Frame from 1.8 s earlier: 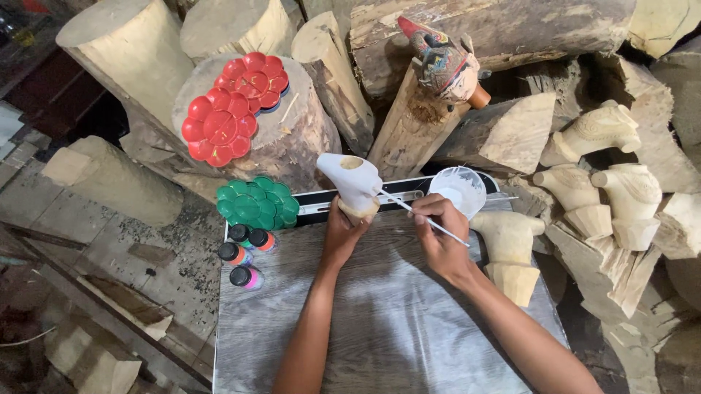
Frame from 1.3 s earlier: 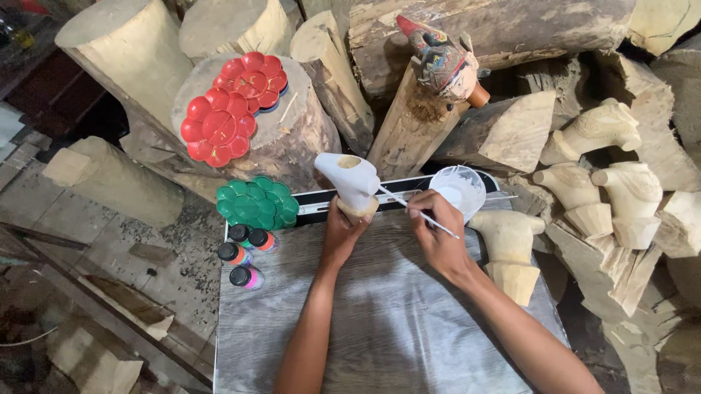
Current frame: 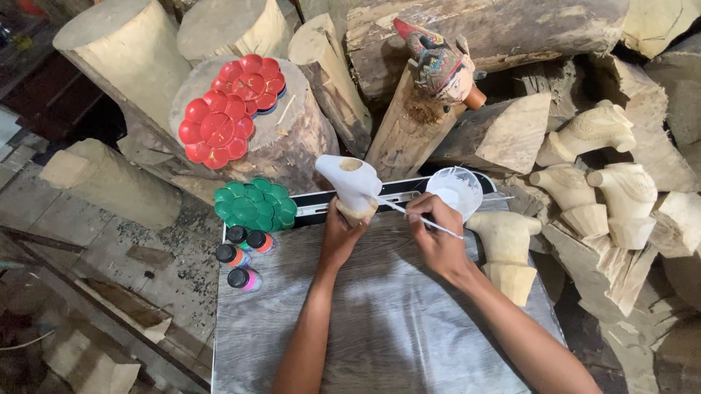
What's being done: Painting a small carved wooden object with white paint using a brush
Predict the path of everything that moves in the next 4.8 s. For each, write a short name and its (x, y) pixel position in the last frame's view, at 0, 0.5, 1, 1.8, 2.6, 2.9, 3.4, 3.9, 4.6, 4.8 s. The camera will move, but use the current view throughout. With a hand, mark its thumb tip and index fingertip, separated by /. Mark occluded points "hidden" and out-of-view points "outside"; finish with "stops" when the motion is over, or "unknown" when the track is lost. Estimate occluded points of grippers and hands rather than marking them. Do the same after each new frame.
white-painted carved wooden torso: (354, 187) (354, 187) (354, 187) (357, 189) (356, 188) (356, 188) (359, 191) (360, 192) (381, 205) (374, 204)
thin white paintbrush: (419, 218) (420, 218) (426, 214) (431, 212) (432, 211) (418, 220) (428, 219) (438, 212) (447, 199) (435, 196)
left hand: (371, 220)/(347, 193) (371, 219)/(346, 192) (370, 219)/(344, 191) (373, 223)/(346, 192) (371, 223)/(347, 193) (373, 222)/(346, 192) (374, 227)/(347, 194) (375, 226)/(347, 194) (385, 245)/(368, 200) (381, 245)/(367, 204)
right hand: (409, 212)/(410, 215) (411, 215)/(412, 216) (418, 208)/(417, 211) (422, 205)/(421, 207) (426, 206)/(422, 209) (410, 216)/(410, 218) (415, 216)/(416, 218) (429, 205)/(428, 209) (431, 199)/(428, 193) (427, 197)/(422, 191)

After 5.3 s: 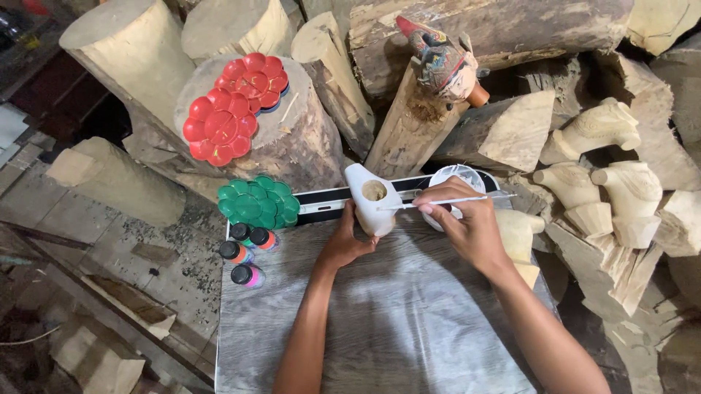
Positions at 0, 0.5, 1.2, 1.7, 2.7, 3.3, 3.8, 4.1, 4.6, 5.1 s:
thin white paintbrush: (433, 202) (431, 207) (426, 203) (400, 192) (404, 212) (418, 185) (420, 185) (409, 188) (410, 212) (410, 203)
right hand: (418, 205)/(414, 204) (415, 209)/(411, 209) (408, 210)/(405, 207) (385, 197)/(384, 198) (394, 221)/(393, 223) (397, 199)/(394, 196) (398, 200)/(393, 196) (396, 195)/(393, 193) (400, 219)/(395, 220) (398, 213)/(393, 215)

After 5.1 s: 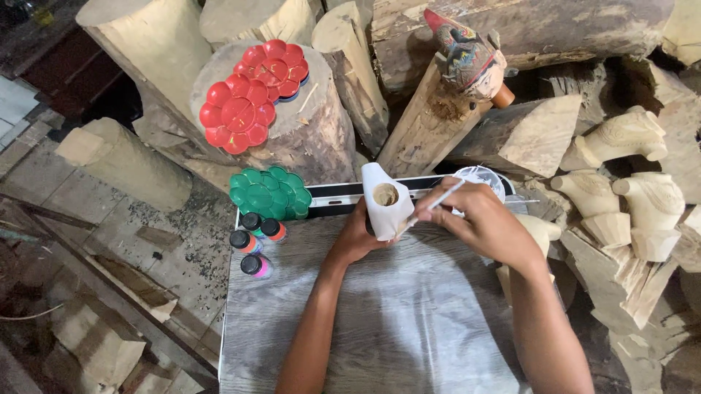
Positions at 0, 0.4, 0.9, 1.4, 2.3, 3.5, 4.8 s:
thin white paintbrush: (435, 202) (443, 195) (445, 185) (429, 216) (422, 200) (433, 205) (441, 185)
right hand: (422, 213)/(416, 214) (423, 206)/(417, 206) (427, 192)/(420, 190) (415, 224)/(408, 225) (409, 203)/(406, 206) (417, 213)/(413, 218) (421, 196)/(416, 194)

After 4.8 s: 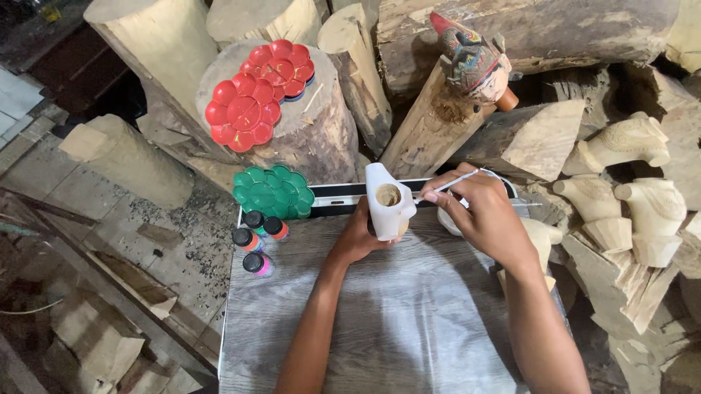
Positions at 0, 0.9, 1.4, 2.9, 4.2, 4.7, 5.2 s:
thin white paintbrush: (446, 186) (449, 193) (454, 193) (436, 189) (431, 190) (429, 190) (424, 188)
right hand: (426, 197)/(420, 194) (431, 199)/(435, 207) (436, 200)/(444, 210) (423, 193)/(422, 195) (407, 205)/(403, 202) (409, 203)/(407, 197) (411, 195)/(407, 194)

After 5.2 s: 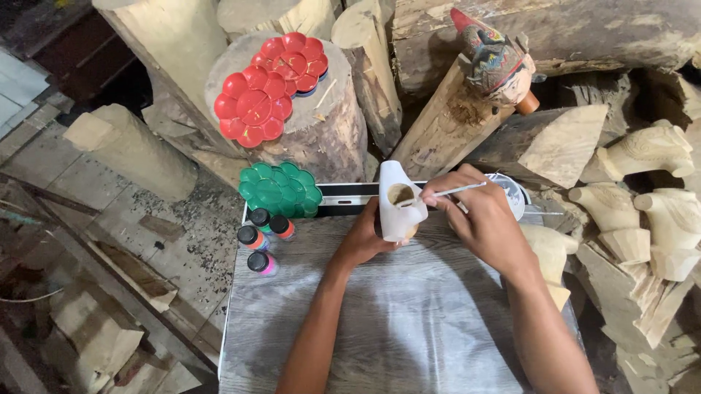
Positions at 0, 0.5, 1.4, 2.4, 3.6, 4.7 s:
white-painted carved wooden torso: (400, 202) (399, 203) (399, 203) (401, 214) (403, 206) (390, 183)
thin white paintbrush: (442, 193) (429, 201) (525, 173) (483, 198) (546, 173) (471, 211)
left hand: (405, 246)/(393, 204) (405, 246)/(392, 203) (419, 240)/(395, 194) (398, 247)/(393, 203) (403, 243)/(390, 196) (408, 220)/(374, 200)
right hand: (428, 199)/(423, 198) (413, 204)/(410, 205) (511, 181)/(522, 197) (476, 205)/(480, 205) (534, 170)/(519, 177) (452, 213)/(461, 213)

